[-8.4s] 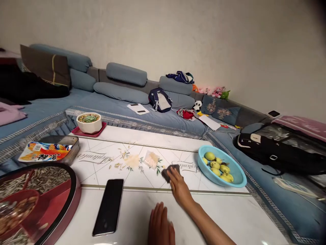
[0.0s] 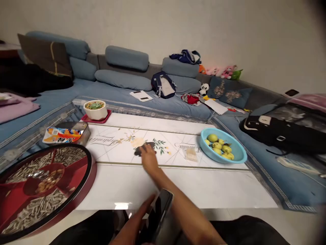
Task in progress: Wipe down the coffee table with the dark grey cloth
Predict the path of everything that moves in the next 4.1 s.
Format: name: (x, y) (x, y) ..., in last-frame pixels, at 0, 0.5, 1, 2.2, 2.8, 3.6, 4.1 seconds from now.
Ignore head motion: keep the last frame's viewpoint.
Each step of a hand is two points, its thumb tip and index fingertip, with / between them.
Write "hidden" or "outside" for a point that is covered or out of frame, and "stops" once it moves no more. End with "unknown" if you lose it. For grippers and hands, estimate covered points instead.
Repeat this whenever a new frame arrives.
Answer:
dark grey cloth: (144, 149) (155, 174) (165, 177) (151, 182) (143, 184) (117, 140) (116, 145)
black smartphone: hidden (209, 183) (211, 176) (213, 183) stops
right hand: (143, 158)/(140, 151) (151, 181)/(148, 171) (164, 183)/(158, 174) (151, 191)/(143, 182) (177, 187)/(171, 188) (176, 192)/(180, 201) (177, 193)/(180, 201)

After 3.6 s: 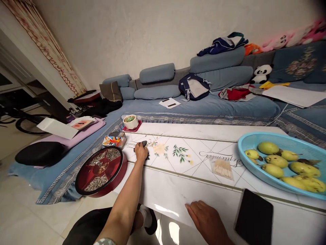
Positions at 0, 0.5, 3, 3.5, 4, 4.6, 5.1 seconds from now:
dark grey cloth: (142, 145) (141, 148) (142, 177) (139, 170) (108, 162) (120, 155) (104, 159)
round red snack tray: (101, 170) (101, 170) hidden (190, 180) stops
left hand: (143, 148)/(141, 143) (145, 152)/(140, 145) (139, 182)/(144, 171) (138, 173)/(141, 164) (113, 164)/(117, 156) (123, 157)/(126, 151) (108, 160)/(112, 154)

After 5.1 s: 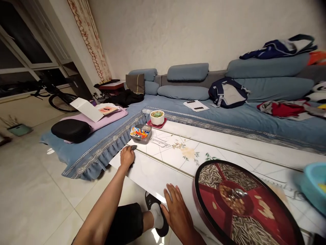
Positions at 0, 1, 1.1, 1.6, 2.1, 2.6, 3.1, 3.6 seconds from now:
dark grey cloth: (130, 150) (118, 160) (114, 168) (122, 163) (136, 159) (159, 173) (153, 174) (140, 162)
left hand: (134, 152)/(137, 146) (120, 159)/(123, 152) (117, 165)/(121, 158) (132, 162)/(135, 154) (142, 162)/(147, 155) (164, 183)/(175, 180) (158, 183)/(164, 176) (145, 166)/(148, 159)
right hand: (164, 201)/(162, 190) (162, 202)/(163, 190) (162, 202)/(162, 190) (161, 203)/(162, 190) (168, 196)/(165, 191) (177, 190)/(173, 195) (172, 190)/(173, 199) (174, 192)/(175, 206)

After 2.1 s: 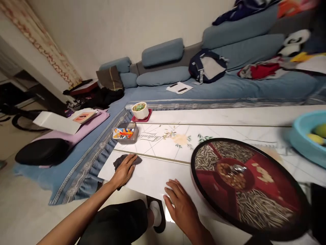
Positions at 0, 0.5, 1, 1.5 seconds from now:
dark grey cloth: (126, 163) (154, 172) (148, 175) (132, 165)
left hand: (133, 165)/(138, 156) (162, 181)/(172, 174) (155, 183)/(160, 173) (137, 168)/(140, 159)
right hand: (167, 195)/(163, 190) (175, 186)/(173, 192) (170, 188)/(173, 197) (173, 189)/(176, 204)

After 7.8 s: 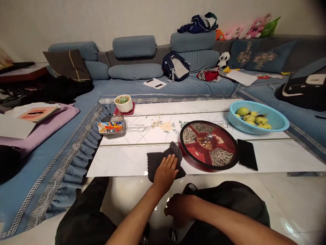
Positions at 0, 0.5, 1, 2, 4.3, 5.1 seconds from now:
dark grey cloth: (165, 163) (134, 170) (135, 170) (167, 162) hidden (151, 158)
left hand: (175, 168)/(175, 157) (147, 171)/(146, 160) (146, 176)/(147, 163) (177, 157)/(176, 149) unknown

